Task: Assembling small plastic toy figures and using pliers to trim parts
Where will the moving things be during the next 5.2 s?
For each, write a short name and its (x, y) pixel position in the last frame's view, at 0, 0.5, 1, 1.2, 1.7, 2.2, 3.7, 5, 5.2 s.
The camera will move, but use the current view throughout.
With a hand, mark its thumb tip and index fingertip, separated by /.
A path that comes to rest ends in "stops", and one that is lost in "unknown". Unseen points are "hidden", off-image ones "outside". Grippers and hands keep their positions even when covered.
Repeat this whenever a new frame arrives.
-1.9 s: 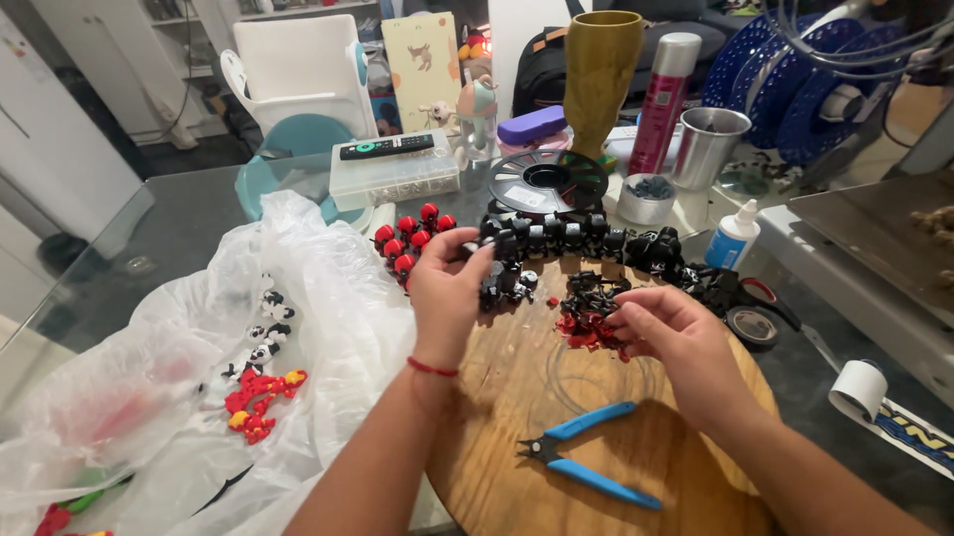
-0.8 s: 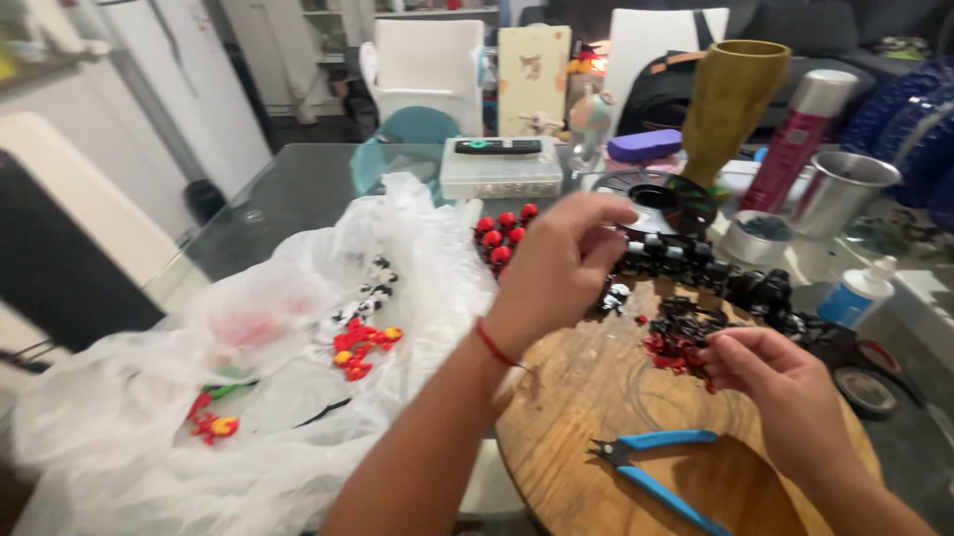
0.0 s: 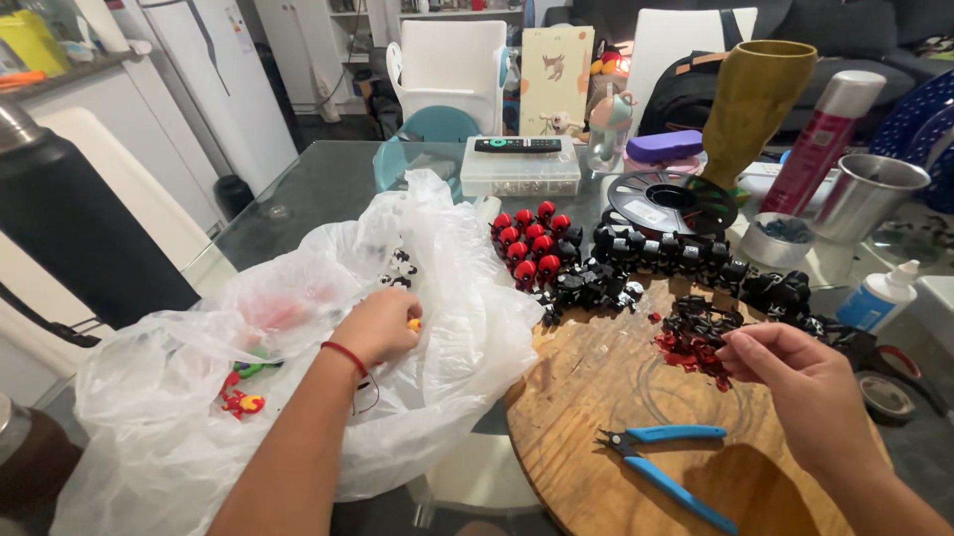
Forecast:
red and yellow toy figure: (413, 323) (510, 285) (704, 338) (712, 348) (713, 350) (710, 350) (715, 343) (720, 352) (724, 351)
left hand: (399, 332)/(414, 328) (504, 300)/(512, 277) (696, 358)/(692, 341) (698, 374)/(693, 355) (694, 371)/(706, 346) (700, 368)/(706, 349) (703, 363)/(700, 357) (692, 363)/(697, 364) (694, 364)/(698, 371)
right hand: (736, 339)/(725, 341) (711, 354)/(701, 358) (712, 352)/(700, 334) (698, 358)/(697, 349) (706, 367)/(700, 346) (703, 373)/(710, 354) (731, 366)/(733, 354) (713, 371)/(725, 343) (716, 365)/(733, 343)

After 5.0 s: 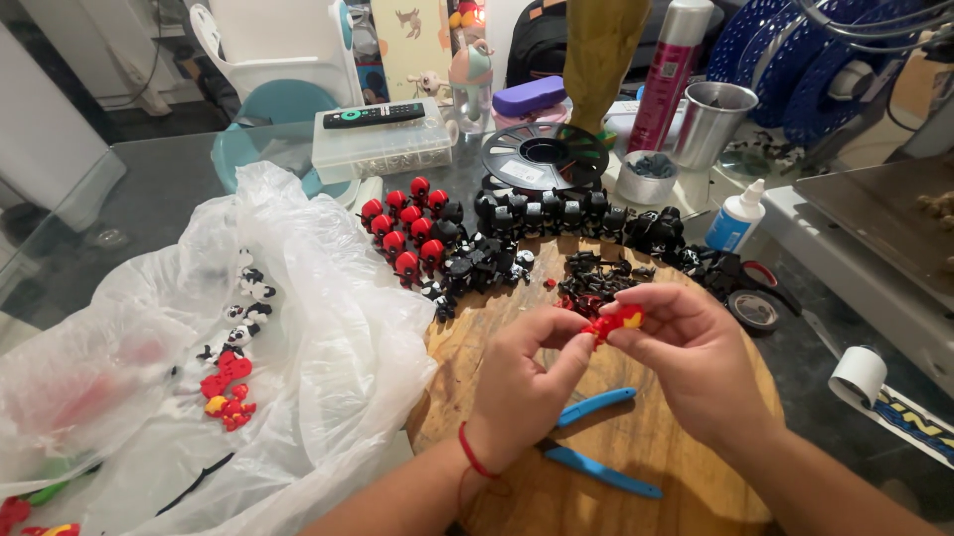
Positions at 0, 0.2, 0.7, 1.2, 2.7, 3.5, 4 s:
red and yellow toy figure: (614, 320) (618, 318) (620, 317) (618, 320) (795, 221) (775, 325) (821, 348)
roll of black tape: (753, 310) (753, 310) (753, 310) (753, 310) (753, 310) (740, 291) (786, 329)
left hand: (588, 338)/(594, 337) (592, 338)/(596, 343) (594, 342)/(595, 333) (596, 335)/(594, 354) (593, 345)/(586, 318) (588, 345)/(590, 329) (586, 344)/(588, 327)
right hand: (611, 336)/(617, 304) (613, 329)/(625, 302) (615, 330)/(631, 304) (610, 333)/(626, 310) (808, 211)/(815, 193) (775, 307)/(751, 292) (839, 332)/(790, 333)

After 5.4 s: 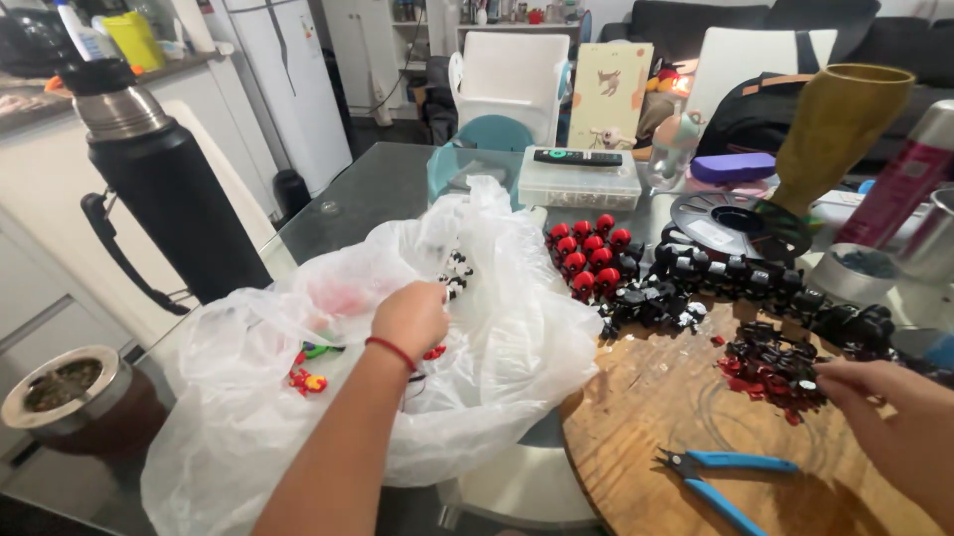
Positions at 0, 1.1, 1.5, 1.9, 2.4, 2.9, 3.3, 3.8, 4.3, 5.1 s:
red and yellow toy figure: hidden (752, 356) (756, 375) (776, 380) (779, 381) (793, 390) (745, 360) (720, 345) (719, 343) (721, 354)
blue-handled cutting pliers: (713, 478) (713, 478) (713, 478) (713, 478) (713, 478) (713, 478) (713, 478) (757, 436) (788, 389) (793, 409)
left hand: (430, 315)/(437, 316) (766, 378)/(753, 349) (779, 394)/(780, 360) (776, 399)/(773, 356) (778, 395)/(777, 357) (775, 394)/(788, 355) (749, 364)/(745, 351) (735, 356)/(738, 334) (733, 356)/(729, 328) (736, 371)/(736, 343)
right hand: (826, 380)/(819, 367) (787, 407)/(771, 369) (773, 393)/(763, 393) (794, 386)/(783, 384) (789, 388)/(775, 389) (789, 386)/(793, 380) (750, 475)/(765, 414) (799, 489)/(764, 435) (765, 408)/(770, 384) (776, 429)/(769, 397)

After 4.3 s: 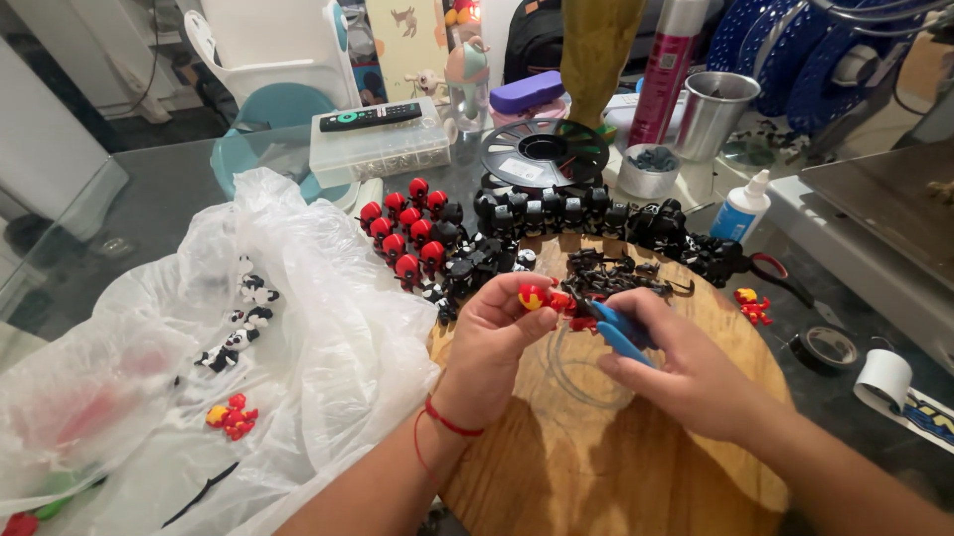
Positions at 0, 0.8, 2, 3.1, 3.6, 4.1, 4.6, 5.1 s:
blue-handled cutting pliers: (614, 325) (623, 341) (664, 291) (609, 331) (605, 344) (599, 348) (618, 320) (644, 295)
left hand: (556, 315)/(546, 285) (562, 331)/(555, 301) (548, 305)/(566, 289) (551, 305)/(551, 271) (551, 306)/(552, 274) (547, 304)/(551, 273) (547, 295)/(559, 281) (540, 298)/(550, 282)
right hand: (598, 357)/(598, 326) (614, 372)/(601, 338) (655, 310)/(656, 268) (595, 373)/(583, 318) (591, 380)/(571, 335) (589, 378)/(569, 349) (599, 337)/(602, 295) (637, 322)/(642, 263)

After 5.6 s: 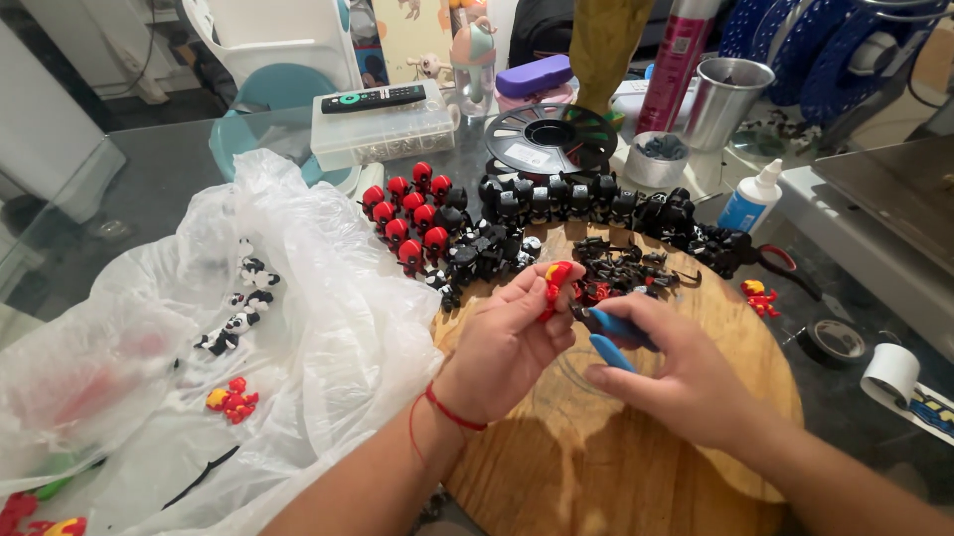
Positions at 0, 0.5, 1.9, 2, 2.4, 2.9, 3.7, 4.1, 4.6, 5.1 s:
red and yellow toy figure: (555, 287) (573, 300) (575, 305) (569, 299) (544, 277) (544, 282) (559, 289) (558, 287) (540, 299) (551, 302)
blue-handled cutting pliers: (607, 335) (608, 333) (623, 328) (634, 319) (616, 330) (613, 333) (621, 334) (623, 334) (631, 326) (619, 320)
left hand: (546, 281)/(577, 268) (563, 294)/(599, 293) (570, 309)/(570, 291) (563, 307)/(556, 290) (552, 293)/(546, 273) (559, 298)/(545, 283) (574, 309)/(558, 291) (573, 307)/(555, 291) (560, 298)/(534, 301) (569, 304)/(557, 282)
right hand: (587, 374)/(590, 320) (591, 368)/(599, 305) (637, 327)/(607, 306) (647, 321)/(615, 298) (609, 361)/(612, 294) (608, 368)/(638, 324) (617, 363)/(637, 304) (622, 355)/(633, 317) (617, 346)/(630, 329) (610, 362)/(633, 311)

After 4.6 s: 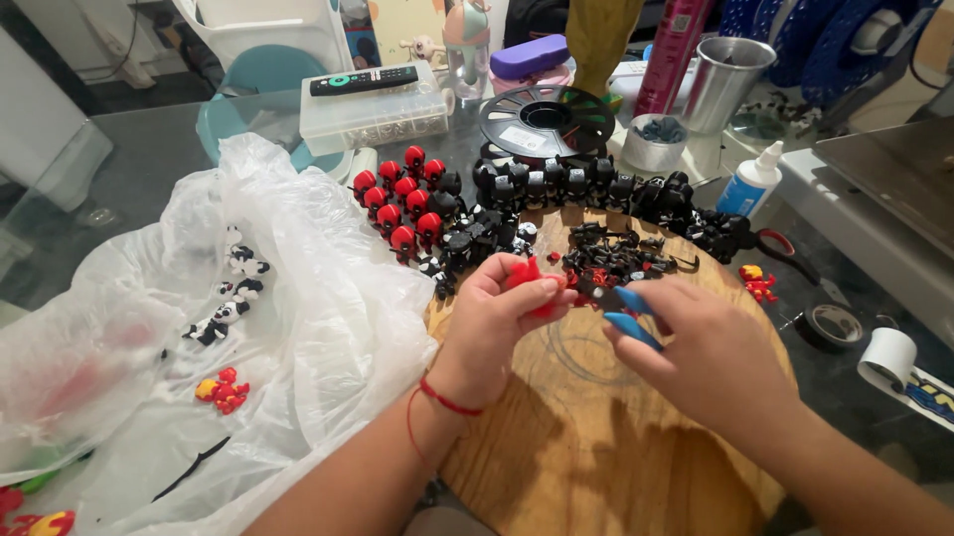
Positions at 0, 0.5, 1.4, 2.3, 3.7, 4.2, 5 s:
red and yellow toy figure: (534, 284) (545, 288) (554, 293) (545, 287) (559, 294) stops
left hand: (554, 284)/(527, 286) (563, 290)/(552, 267) (568, 294)/(572, 282) (553, 283)/(559, 273) (568, 293)/(573, 279) (570, 295)/(574, 284) (578, 301)/(582, 291)
right hand: (612, 332)/(625, 315) (605, 348)/(629, 297) (616, 352)/(637, 294) (627, 342)/(640, 274) (613, 357)/(634, 289) (619, 353)/(635, 281) (626, 348)/(634, 289)

